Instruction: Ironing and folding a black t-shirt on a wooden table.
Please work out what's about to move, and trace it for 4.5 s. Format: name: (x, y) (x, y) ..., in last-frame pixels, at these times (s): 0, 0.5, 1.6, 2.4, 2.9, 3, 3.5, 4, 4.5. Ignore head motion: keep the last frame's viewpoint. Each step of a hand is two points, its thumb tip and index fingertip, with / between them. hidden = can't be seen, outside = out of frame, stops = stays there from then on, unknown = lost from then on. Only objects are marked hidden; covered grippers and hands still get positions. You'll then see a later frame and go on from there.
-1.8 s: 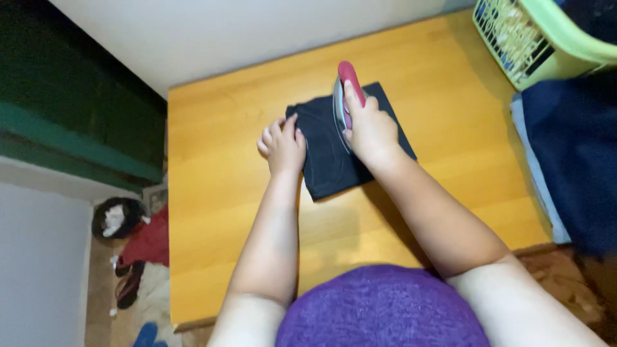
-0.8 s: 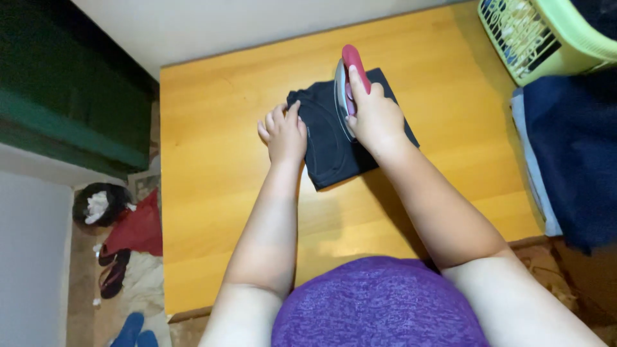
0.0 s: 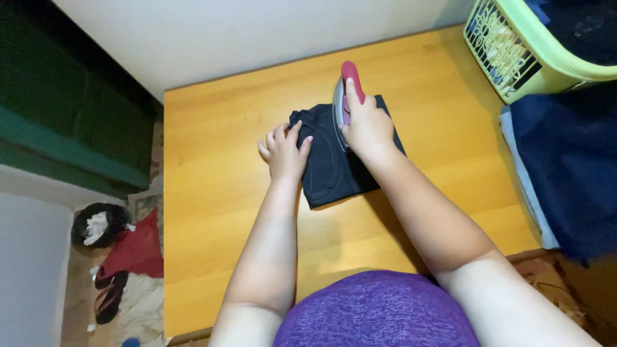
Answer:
red clothes iron: (348, 104) (360, 163) (359, 169) (340, 178) (322, 124) (325, 132) (332, 160) (324, 114) (342, 171)
folded black t-shirt: (345, 151) (345, 153) (347, 162) (360, 159) stops
right hand: (345, 132)/(352, 79) (359, 195)/(363, 145) (357, 203)/(362, 148) (343, 209)/(346, 159) (325, 153)/(327, 101) (326, 162)/(330, 110) (331, 189)/(338, 137) (326, 142)/(326, 90) (343, 214)/(348, 155)

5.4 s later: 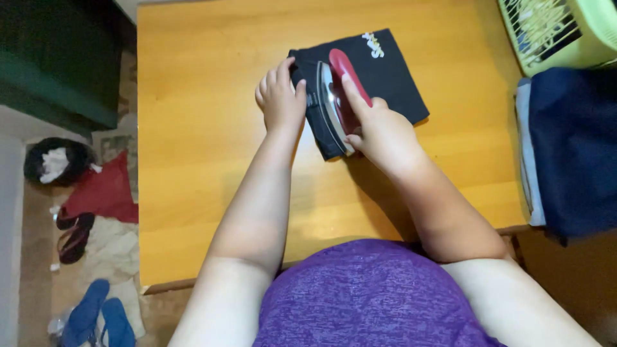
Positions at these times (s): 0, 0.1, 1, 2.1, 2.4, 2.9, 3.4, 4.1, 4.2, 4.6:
red clothes iron: (339, 100) (345, 112) (347, 115) (343, 114) (325, 56) (339, 108) (325, 53) (344, 101) (339, 79) (332, 61)
right hand: (350, 143)/(347, 78) (351, 154)/(351, 89) (348, 158)/(352, 95) (346, 154)/(349, 88) (328, 95)/(330, 24) (343, 150)/(345, 87) (325, 93)/(331, 19) (347, 138)/(350, 71) (343, 120)/(345, 50) (332, 104)/(339, 35)

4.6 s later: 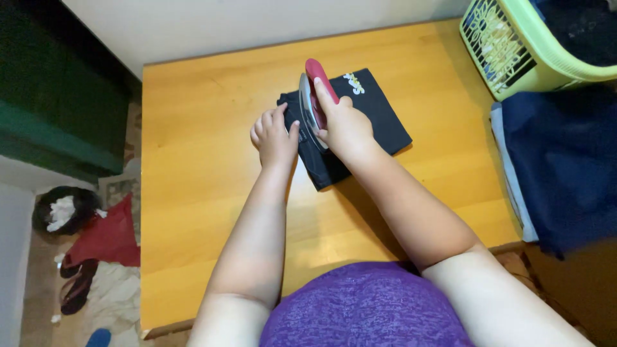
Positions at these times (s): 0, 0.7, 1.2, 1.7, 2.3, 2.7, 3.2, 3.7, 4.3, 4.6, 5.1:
red clothes iron: (315, 101) (311, 93) (329, 128) (316, 93) (340, 141) (320, 91) (340, 146) (320, 92) (340, 143) (322, 96) (335, 127)
right hand: (319, 138)/(319, 80) (316, 127)/(313, 65) (333, 164)/(332, 106) (316, 128)/(317, 66) (341, 176)/(342, 119) (319, 126)/(322, 65) (343, 182)/(344, 126) (321, 127)/(323, 66) (341, 179)/(345, 122) (324, 128)/(325, 69) (336, 160)/(338, 105)

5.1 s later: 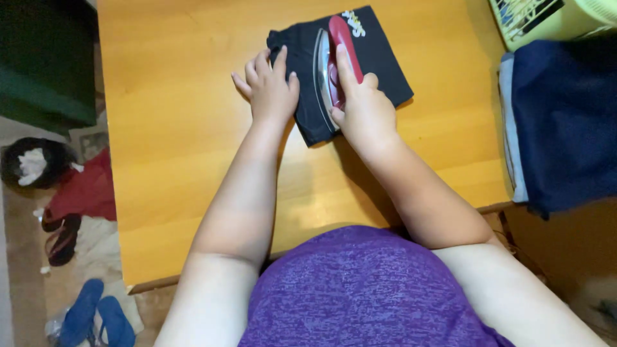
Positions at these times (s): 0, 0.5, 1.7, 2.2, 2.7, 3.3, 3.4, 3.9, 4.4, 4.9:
red clothes iron: (335, 72) (319, 25) (320, 25) (345, 88) (319, 19) (342, 81) (336, 51) (352, 51) (365, 48) (366, 50)
folded black t-shirt: (340, 75) (341, 76) (338, 76) (334, 74) (338, 75) (336, 78) (336, 73) (334, 81) (330, 77) (332, 84)
left hand: (293, 76)/(284, 49) (296, 78)/(287, 47) (308, 86)/(303, 56) stops
right hand: (335, 111)/(340, 46) (321, 68)/outside (321, 70)/outside (344, 124)/(352, 57) (320, 67)/outside (343, 118)/(351, 49) (335, 91)/(343, 18) (350, 90)/(360, 22) (360, 85)/(375, 10) (361, 94)/(376, 23)

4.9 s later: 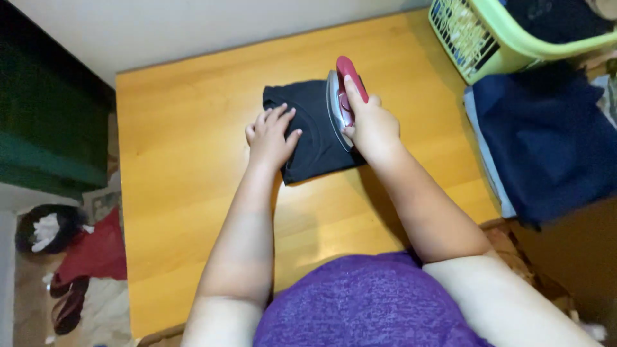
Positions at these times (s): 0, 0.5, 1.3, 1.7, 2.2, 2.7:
red clothes iron: (344, 101) (350, 103) (367, 136) (353, 72) (380, 140) (390, 87)
right hand: (346, 136)/(349, 80) (348, 136)/(357, 76) (362, 172)/(373, 112) (347, 107)/(361, 43) (375, 174)/(390, 115) (383, 119)/(402, 59)

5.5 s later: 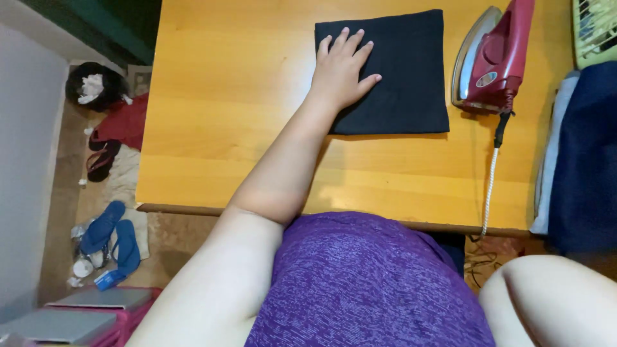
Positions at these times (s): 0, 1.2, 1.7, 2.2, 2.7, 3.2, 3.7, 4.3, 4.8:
red clothes iron: (492, 60) (437, 77) (436, 30) (442, 95) (444, 31) (426, 98) (422, 38) (407, 63) (396, 64)
left hand: (374, 78)/(366, 41) (370, 60)/(371, 33) (369, 60)/(366, 27) (368, 60)/(365, 28) (371, 61)/(368, 28) (368, 60)/(366, 27) (369, 62)/(367, 29) (367, 63)/(368, 28) (353, 52)/(360, 23)
right hand: (523, 94)/outside (432, 117)/(468, 89) (425, 70)/outside (428, 133)/(474, 73) (429, 72)/(481, 3) (413, 136)/(461, 74) (411, 84)/(452, 14) (391, 100)/(433, 30) (384, 106)/(423, 38)

